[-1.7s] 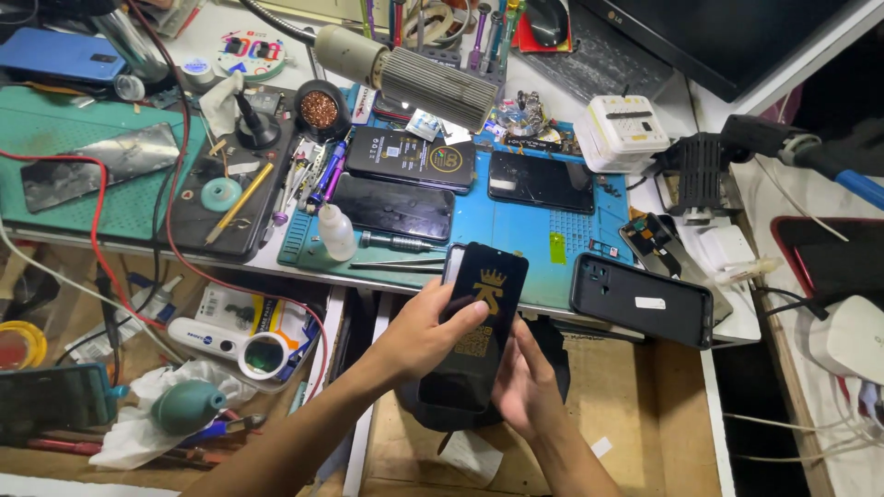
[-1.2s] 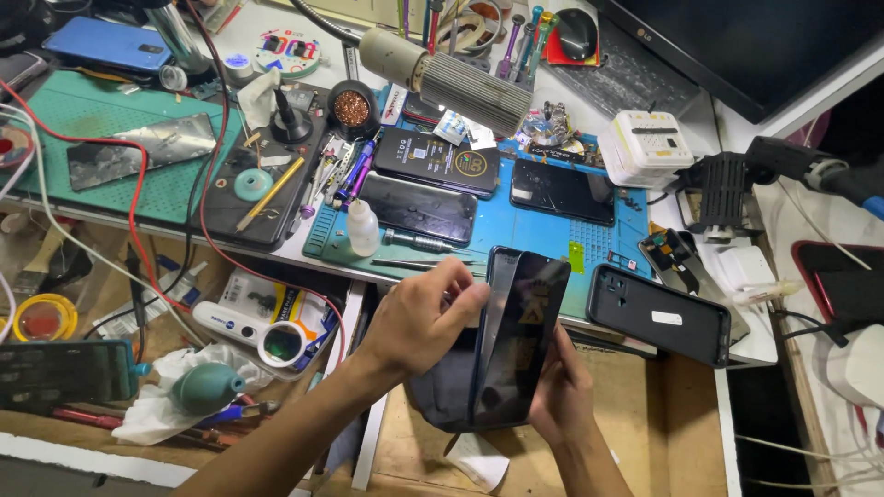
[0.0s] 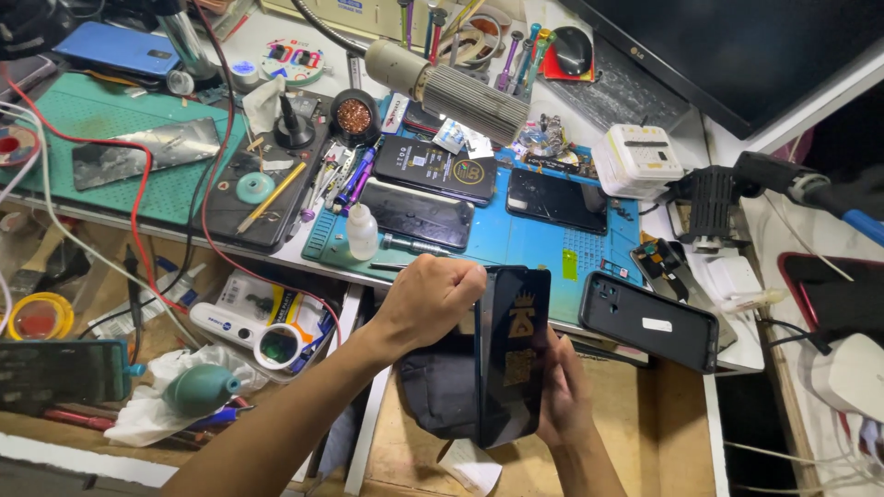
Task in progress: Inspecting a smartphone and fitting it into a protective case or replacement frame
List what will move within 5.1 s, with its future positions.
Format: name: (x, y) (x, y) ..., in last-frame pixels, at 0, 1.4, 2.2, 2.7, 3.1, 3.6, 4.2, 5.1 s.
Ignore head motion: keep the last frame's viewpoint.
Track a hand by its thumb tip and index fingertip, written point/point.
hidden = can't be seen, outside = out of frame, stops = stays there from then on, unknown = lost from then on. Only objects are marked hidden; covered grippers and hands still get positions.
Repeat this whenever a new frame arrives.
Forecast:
smartphone with gold crown logo on its screen: (512, 353) (536, 329) (524, 332) (546, 329) (542, 330) (540, 332) (533, 336) (544, 329)
left hand: (477, 272)/(445, 294) (499, 297)/(480, 310) (511, 304)/(505, 324) (490, 308)/(463, 335) (490, 366)/(450, 387) (491, 365)/(455, 389) (488, 322)/(453, 347) (483, 398)/(448, 414)
right hand: (562, 338)/(521, 309) (591, 334)/(561, 293) (550, 330)/(530, 313) (564, 325)/(547, 309) (564, 327)/(538, 312) (563, 330)/(545, 315) (554, 334)/(538, 324) (568, 325)/(545, 311)

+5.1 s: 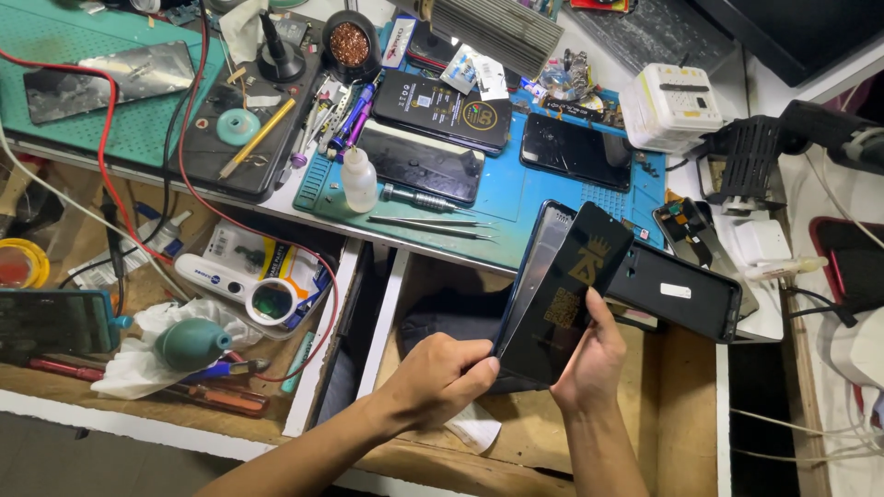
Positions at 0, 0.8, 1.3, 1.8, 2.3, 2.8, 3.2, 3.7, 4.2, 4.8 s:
smartphone with gold crown logo on its screen: (562, 294) (567, 308) (553, 331) (558, 321) (561, 311) (568, 306) (553, 311) (539, 317) (524, 332) (529, 319)
left hand: (492, 363)/(455, 378) (474, 355)/(444, 369) (519, 316)/(470, 345) (531, 359)/(485, 376) (529, 351)/(481, 378) (520, 354)/(481, 379) (509, 348)/(462, 379) (495, 305)/(455, 335) (472, 249)/(444, 279) (466, 241)/(428, 266)
right hand: (588, 289)/(563, 274) (597, 296)/(553, 284) (585, 312)/(550, 301) (593, 305)/(569, 304) (600, 300)/(578, 298) (595, 302)/(556, 288) (581, 305)/(555, 291) (568, 312)/(544, 301) (551, 321)/(524, 298) (554, 309)/(530, 299)

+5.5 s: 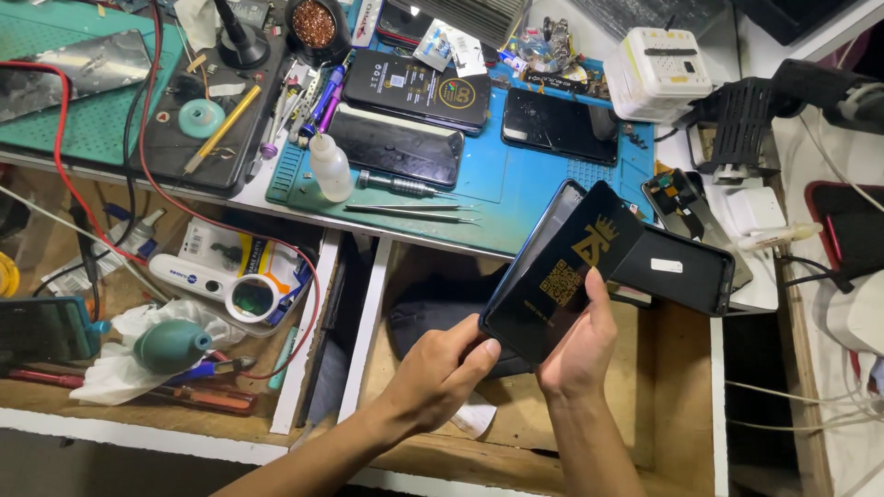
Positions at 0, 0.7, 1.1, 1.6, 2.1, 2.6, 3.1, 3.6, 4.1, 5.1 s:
smartphone with gold crown logo on its screen: (561, 273) (562, 276) (556, 278) (560, 281) (556, 281) (557, 281) (542, 280) (529, 263) (521, 262) (513, 273)
left hand: (493, 344)/(476, 362) (477, 321)/(462, 350) (470, 320)/(449, 348) (494, 342)/(504, 345) (495, 342)/(500, 356) (502, 357)/(488, 375) (461, 288)/(455, 241) (530, 347)/(507, 225) (525, 333)/(508, 222) (514, 338)/(470, 235)
right hand: (594, 273)/(571, 246) (593, 283)/(574, 251) (584, 289)/(564, 262) (592, 291)/(578, 259) (589, 291)/(573, 259) (589, 291)/(572, 258) (568, 280)/(554, 256) (536, 279)/(523, 260) (527, 276)/(509, 267) (525, 304)/(587, 237)

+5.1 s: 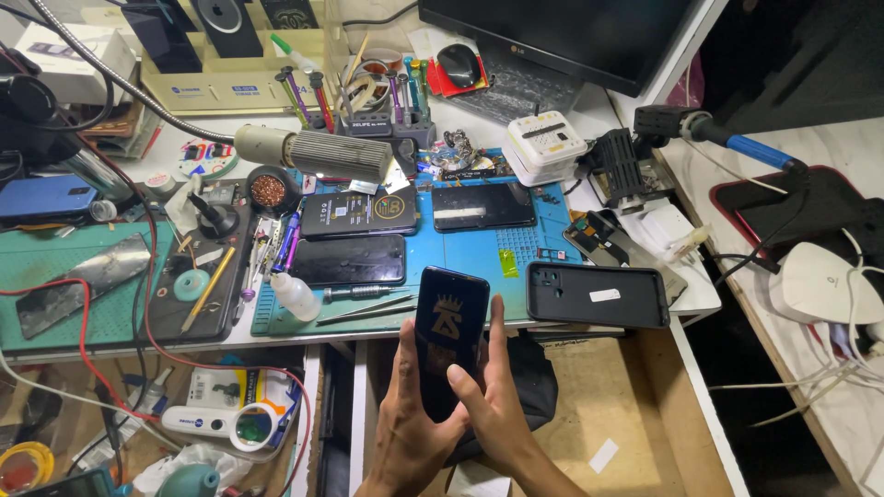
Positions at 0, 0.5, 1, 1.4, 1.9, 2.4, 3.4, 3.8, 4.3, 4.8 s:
smartphone with gold crown logo on its screen: (446, 341) (447, 344) (456, 343) (439, 354) (419, 361) (424, 348) (419, 342) (424, 351) (424, 359) (425, 365)
left hand: (472, 398)/(401, 320) (468, 401)/(403, 326) (436, 349)/(445, 319) (423, 357)/(432, 330) (411, 345)/(438, 323) (408, 350)/(413, 329) (406, 347)/(406, 322) (410, 342)/(418, 325) (413, 343)/(431, 331) (417, 347)/(437, 334)
right hand: (453, 365)/(500, 294) (453, 365)/(498, 293) (473, 348)/(522, 281) (454, 364)/(493, 292) (494, 330)/(478, 322) (454, 359)/(456, 354) (463, 342)/(462, 353) (467, 337)/(467, 350) (458, 347)/(457, 357) (463, 344)/(459, 353)

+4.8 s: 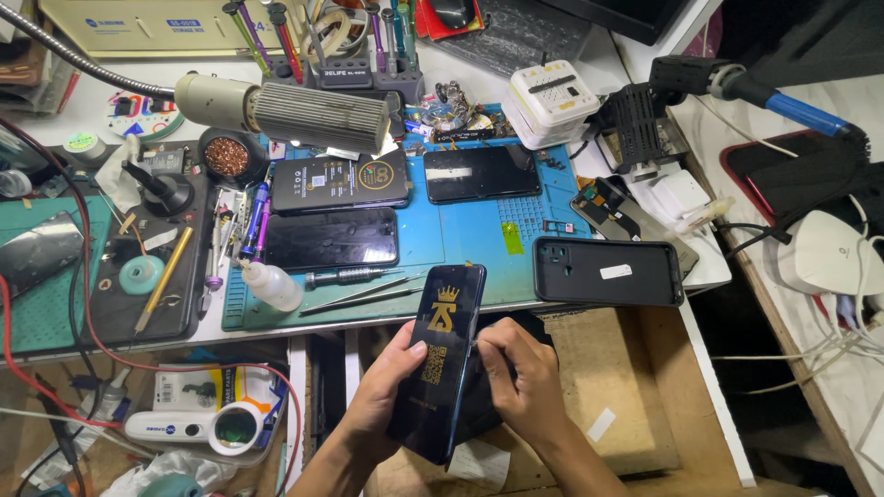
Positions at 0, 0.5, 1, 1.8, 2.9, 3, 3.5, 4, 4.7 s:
smartphone with gold crown logo on its screen: (437, 363) (438, 363) (443, 365) (448, 374) (438, 357) (432, 353) (419, 339) (415, 343) (429, 357)
left hand: (428, 345)/(447, 326) (429, 344)/(448, 325) (433, 345)/(453, 328) (437, 352)/(461, 334) (419, 346)/(436, 317) (413, 341)/(429, 311) (398, 330)/(411, 309) (393, 335)/(412, 306) (407, 348)/(425, 317)
right hand: (483, 343)/(478, 352) (490, 337)/(483, 345) (489, 340)/(489, 347) (518, 325)/(513, 336) (509, 302)/(515, 315) (502, 297)/(507, 300) (464, 293)/(460, 293) (483, 311)/(473, 290) (464, 358)/(448, 349)

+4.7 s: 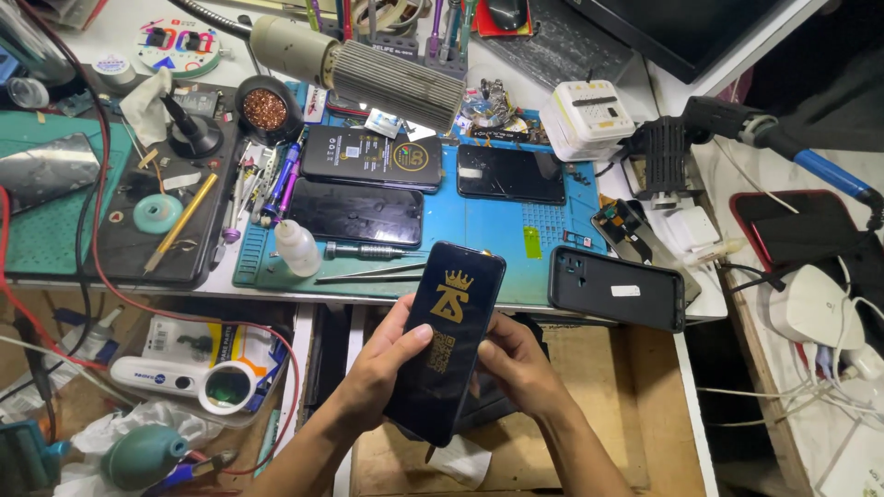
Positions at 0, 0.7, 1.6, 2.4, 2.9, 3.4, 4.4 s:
smartphone with gold crown logo on its screen: (445, 342) (443, 344) (453, 364) (442, 343) (444, 352) (420, 326) (437, 332)
left hand: (428, 329)/(445, 302) (429, 326)/(446, 308) (441, 346)/(462, 324) (430, 330)/(446, 304) (431, 337)/(449, 311) (408, 314)/(431, 294) (421, 326)/(428, 299)
right hand: (480, 347)/(461, 338) (478, 345)/(454, 333) (496, 356)/(459, 345) (503, 331)/(464, 325) (482, 352)/(447, 327) (483, 342)/(450, 335) (504, 327)/(445, 304)

